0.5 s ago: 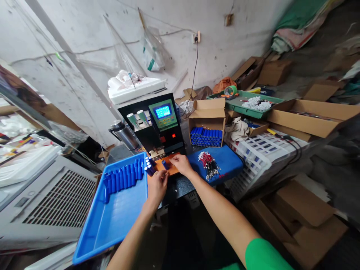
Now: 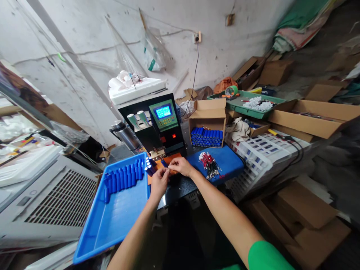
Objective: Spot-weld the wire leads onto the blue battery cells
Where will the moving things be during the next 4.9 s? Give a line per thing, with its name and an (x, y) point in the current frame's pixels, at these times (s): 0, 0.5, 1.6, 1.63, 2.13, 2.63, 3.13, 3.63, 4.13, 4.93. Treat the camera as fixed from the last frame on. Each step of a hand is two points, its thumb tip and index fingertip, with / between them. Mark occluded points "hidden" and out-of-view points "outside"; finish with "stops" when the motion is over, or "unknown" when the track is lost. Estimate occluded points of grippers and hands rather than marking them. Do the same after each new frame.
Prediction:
left hand: (170, 169)/(170, 172) (170, 170)/(170, 165) (169, 165)/(167, 162) stops
right hand: (168, 167)/(170, 168) (171, 166)/(173, 168) (173, 157)/(174, 161) (173, 157)/(174, 161) (170, 158)/(172, 162) (165, 159)/(165, 162) stops

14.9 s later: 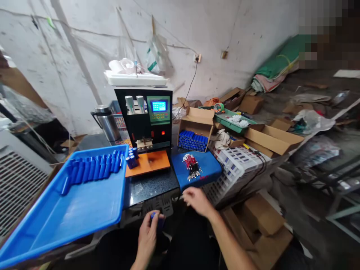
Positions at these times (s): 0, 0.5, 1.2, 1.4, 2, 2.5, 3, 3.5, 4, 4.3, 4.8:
blue battery cell: (154, 217) (156, 238) (158, 217) (158, 196) (161, 184) (153, 189) (144, 193) (144, 170) (144, 162) stops
red and black wire lead: hidden hidden (186, 153) (183, 155) (170, 172) (163, 184) (170, 180) (161, 173) (154, 160) (149, 156) (149, 156)
left hand: (160, 213)/(161, 213) (164, 231)/(164, 235) (167, 211)/(166, 212) (168, 190)/(167, 189) (170, 178)/(172, 182) (163, 184)/(164, 188) (148, 194)/(149, 186) (149, 172)/(150, 169) (148, 163)/(149, 160) (148, 162)/(147, 157) (148, 161)/(147, 156)
right hand: (184, 198)/(181, 195) (184, 163)/(184, 162) (185, 149)/(185, 152) (184, 151)/(184, 154) (170, 168)/(170, 168) (163, 181)/(165, 183) (172, 176)/(174, 178) (166, 166)/(166, 169) (156, 156)/(157, 159) (149, 155)/(150, 157) (148, 154)/(149, 157)

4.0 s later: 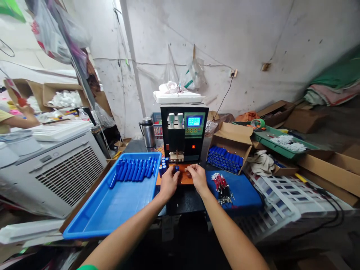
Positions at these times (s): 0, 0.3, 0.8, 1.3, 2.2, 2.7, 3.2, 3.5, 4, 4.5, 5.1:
right hand: (188, 166)/(188, 169) (181, 163)/(182, 165) (181, 163)/(180, 165) (180, 163)/(180, 165) (181, 163)/(180, 166) (180, 164)/(180, 166) (181, 167)/(182, 169) (181, 170)/(182, 173) (182, 169)/(183, 173) (183, 169)/(185, 173) (187, 166)/(187, 170)

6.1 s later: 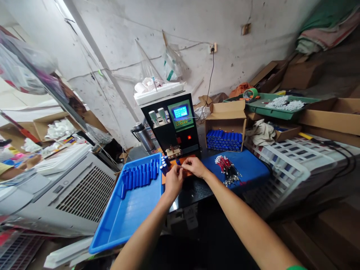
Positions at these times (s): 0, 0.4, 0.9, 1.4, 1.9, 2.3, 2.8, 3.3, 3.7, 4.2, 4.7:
blue battery cell: (178, 162) (179, 164) (183, 169) (180, 165) (178, 161) stops
red and black wire lead: (182, 166) (184, 165) (186, 160) (187, 159) (186, 157) (183, 157) (181, 158) (180, 158) (180, 158) (180, 159) (181, 162)
left hand: (183, 168)/(184, 170) (183, 171)/(183, 171) (185, 174)/(186, 163) (184, 166)/(185, 167) (184, 164)/(183, 163) stops
right hand: (182, 165)/(183, 167) (184, 162)/(185, 165) (187, 158)/(189, 162) (186, 156)/(188, 160) (188, 154)/(188, 158) (184, 155)/(185, 159) (181, 157)/(181, 160) (179, 158)/(180, 161) (179, 158)/(180, 161) (179, 159)/(180, 162) (181, 164)/(180, 164)

